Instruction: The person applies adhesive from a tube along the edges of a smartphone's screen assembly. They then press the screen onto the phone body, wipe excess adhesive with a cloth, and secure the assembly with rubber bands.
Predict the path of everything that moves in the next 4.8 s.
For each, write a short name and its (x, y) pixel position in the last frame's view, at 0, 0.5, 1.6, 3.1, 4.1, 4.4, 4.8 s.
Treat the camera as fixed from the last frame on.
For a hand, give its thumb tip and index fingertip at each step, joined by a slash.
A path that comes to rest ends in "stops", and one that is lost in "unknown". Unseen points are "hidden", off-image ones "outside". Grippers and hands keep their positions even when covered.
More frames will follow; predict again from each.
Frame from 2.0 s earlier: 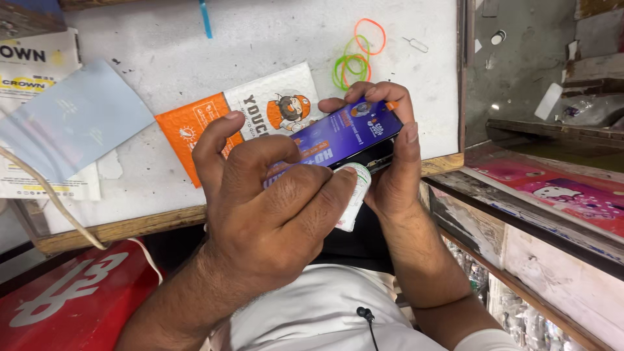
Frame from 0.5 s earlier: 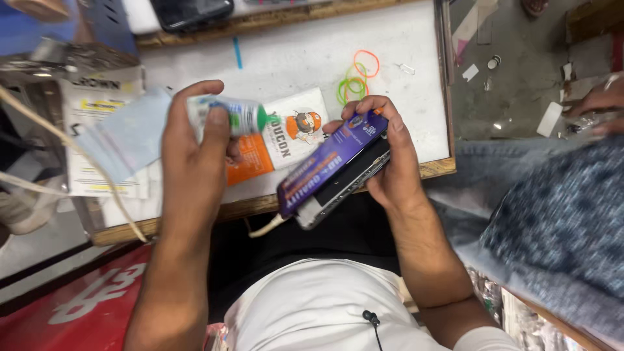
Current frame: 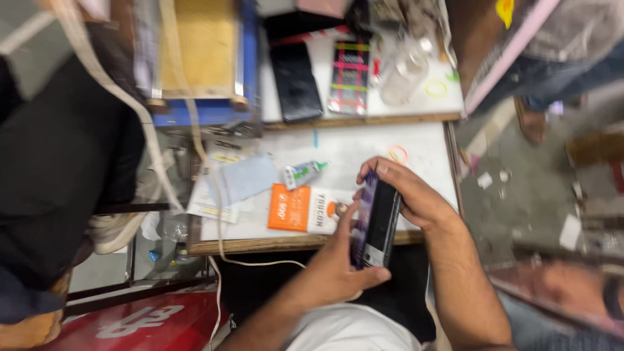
smartphone with loose purple-film screen: (376, 220) (380, 168) (389, 188) (395, 210) (394, 199) stops
white adhesive tube with green nozzle: (303, 174) (303, 174) (324, 106) (448, 126) (446, 105) (450, 101) (455, 70)
left hand: (384, 273)/(348, 201) (389, 222)/(355, 155) (265, 111)/(273, 122) (423, 137)/(419, 129) (399, 117)/(408, 111) (394, 118)/(408, 109) (364, 107)/(385, 85)
right hand: (381, 166)/(365, 175) (360, 197)/(378, 141) (400, 217)/(365, 163) (403, 235)/(370, 183) (404, 236)/(366, 181) (404, 235)/(366, 178) (404, 244)/(383, 156)

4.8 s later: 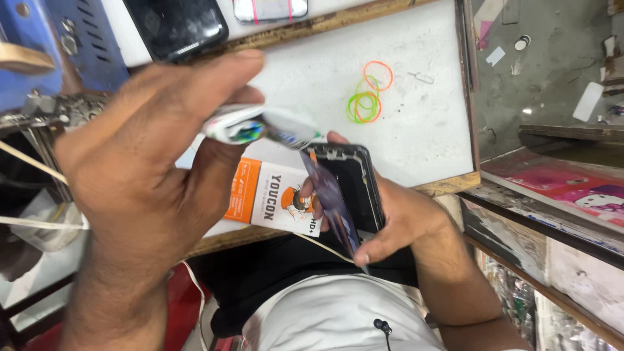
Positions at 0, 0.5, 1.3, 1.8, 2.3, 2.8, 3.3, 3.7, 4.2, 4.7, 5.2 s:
smartphone with loose purple-film screen: (345, 198) (347, 208) (349, 209) (362, 180) (420, 177) (427, 184) (431, 182) (426, 180) (422, 181) (421, 181) (411, 180)
white adhesive tube with green nozzle: (261, 127) (303, 167) (306, 166) (268, 299) (308, 296) (312, 299) (316, 299) (312, 291) (307, 281) (311, 287) (296, 262)
left hand: (245, 120)/(253, 88) (275, 156)/(289, 139) (268, 161)/(286, 134) (265, 291)/(250, 272) (281, 302)/(289, 283) (286, 307)/(296, 287) (289, 303)/(298, 286) (287, 304)/(292, 279) (280, 291)/(287, 269) (285, 293)/(288, 273) (273, 277)/(274, 251)
right hand: (361, 262)/(327, 141) (362, 268)/(310, 206) (363, 267)/(313, 209) (355, 225)/(335, 138) (406, 222)/(402, 131) (400, 234)/(407, 137) (405, 232)/(413, 137) (406, 227)/(410, 137) (402, 227)/(405, 137) (401, 225)/(406, 135) (391, 218)/(403, 132)

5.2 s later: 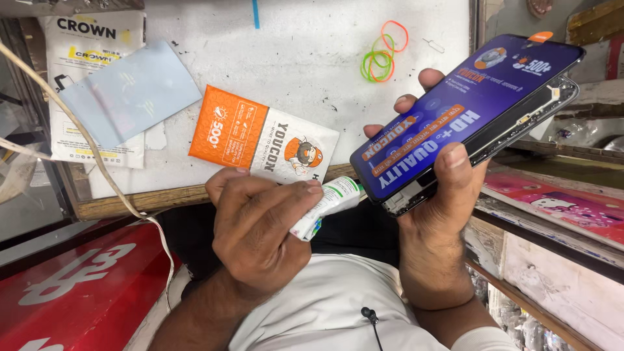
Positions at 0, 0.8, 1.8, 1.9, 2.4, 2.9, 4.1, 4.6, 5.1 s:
smartphone with loose purple-film screen: (466, 122) (459, 120) (465, 119) (465, 118) (465, 120) (460, 119) (484, 124) (481, 118) (476, 116)
white adhesive tube with green nozzle: (328, 204) (315, 186) (315, 188) (311, 186) (326, 209) (308, 196) (304, 282) (339, 262) (331, 248)
left hand: (296, 221)/(312, 186) (285, 203)/(300, 170) (292, 202)/(302, 171) (291, 202)/(301, 171) (297, 221)/(312, 190) (280, 197)/(300, 171) (302, 282)/(330, 227) (341, 274)/(379, 196) (328, 262)/(352, 178)
right hand: (455, 148)/(452, 83) (456, 137)/(441, 85) (456, 137)/(454, 81) (456, 138)/(456, 82) (444, 142)/(456, 82) (453, 141)/(449, 83) (459, 149)/(467, 78) (456, 159)/(462, 80) (478, 156)/(459, 83)

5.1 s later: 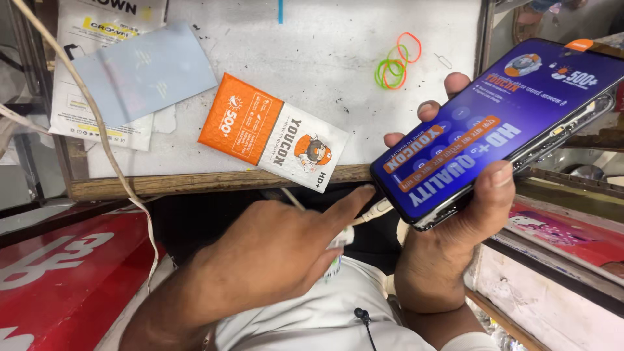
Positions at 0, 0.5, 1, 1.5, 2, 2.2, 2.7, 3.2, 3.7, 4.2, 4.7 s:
smartphone with loose purple-film screen: (495, 132) (486, 132) (476, 178) (454, 240) (419, 159) (424, 163) (467, 166) (459, 200) (421, 137) (425, 143) (423, 148)
white adhesive tube with green nozzle: (338, 249) (284, 209) (254, 105) (254, 105) (254, 105) (254, 105) (254, 105) (241, 126) (188, 183) (325, 256) (370, 227)
left hand: (336, 262)/(366, 181) (288, 211)/(303, 156) (318, 205)/(347, 206) (343, 298)/(424, 274) (398, 241)/(358, 135) (403, 262)/(355, 135) (282, 150)/(263, 83) (225, 117)/(216, 83) (124, 154)/(160, 115) (293, 264)/(318, 229) (364, 218)/(376, 190)
right hand: (498, 169)/(477, 99) (538, 151)/(480, 90) (565, 230)/(478, 80) (521, 293)/(464, 112) (455, 226)/(533, 66) (467, 228)/(527, 72) (390, 226)/(599, 105) (365, 232)/outside (351, 159)/(570, 86) (347, 160)/(615, 98) (349, 156)/(621, 92)

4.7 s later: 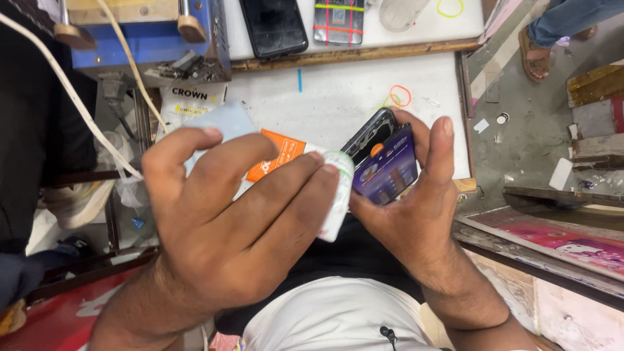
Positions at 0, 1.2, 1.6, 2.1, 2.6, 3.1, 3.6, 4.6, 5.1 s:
smartphone with loose purple-film screen: (381, 159) (370, 148) (371, 144) (372, 142) (377, 140) (377, 141) (380, 142) (373, 143) (356, 142)
white adhesive tube with green nozzle: (334, 193) (321, 187) (324, 194) (327, 195) (334, 200) (320, 184) (281, 157) (283, 139) (283, 139)
left hand: (327, 184)/(327, 166) (299, 181)/(312, 166) (300, 182)/(316, 165) (307, 192)/(322, 175) (311, 198)/(325, 178) (310, 185)/(313, 166) (287, 150)/(275, 130) (394, 233)/(338, 139) (391, 227)/(322, 136)
right hand: (343, 175)/(450, 113) (341, 170)/(440, 104) (337, 171)/(418, 105) (339, 169)/(433, 99) (343, 170)/(436, 98) (345, 171)/(435, 97) (347, 164)/(436, 89) (364, 187)/(449, 51) (370, 215)/(422, 91)

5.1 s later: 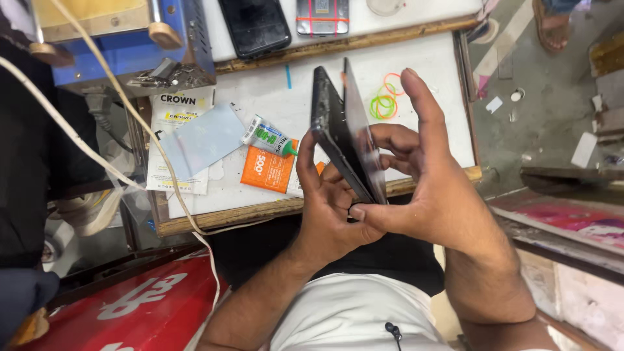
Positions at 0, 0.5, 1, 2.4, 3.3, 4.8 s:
smartphone with loose purple-film screen: (347, 137) (363, 131) (350, 153) (367, 128) (365, 118) (360, 117)
white adhesive tube with green nozzle: (268, 137) (273, 142) (266, 138) (245, 193) (324, 189) (302, 185)
left hand: (388, 222)/(314, 132) (263, 136)/(243, 120) (347, 198)/(292, 83) (218, 188)/(216, 172) (287, 200)/(317, 168) (281, 197)/(296, 167)
right hand: (365, 211)/(411, 77) (367, 203)/(429, 70) (356, 219)/(397, 87) (365, 186)/(412, 70) (362, 175)/(412, 67) (357, 176)/(406, 65)

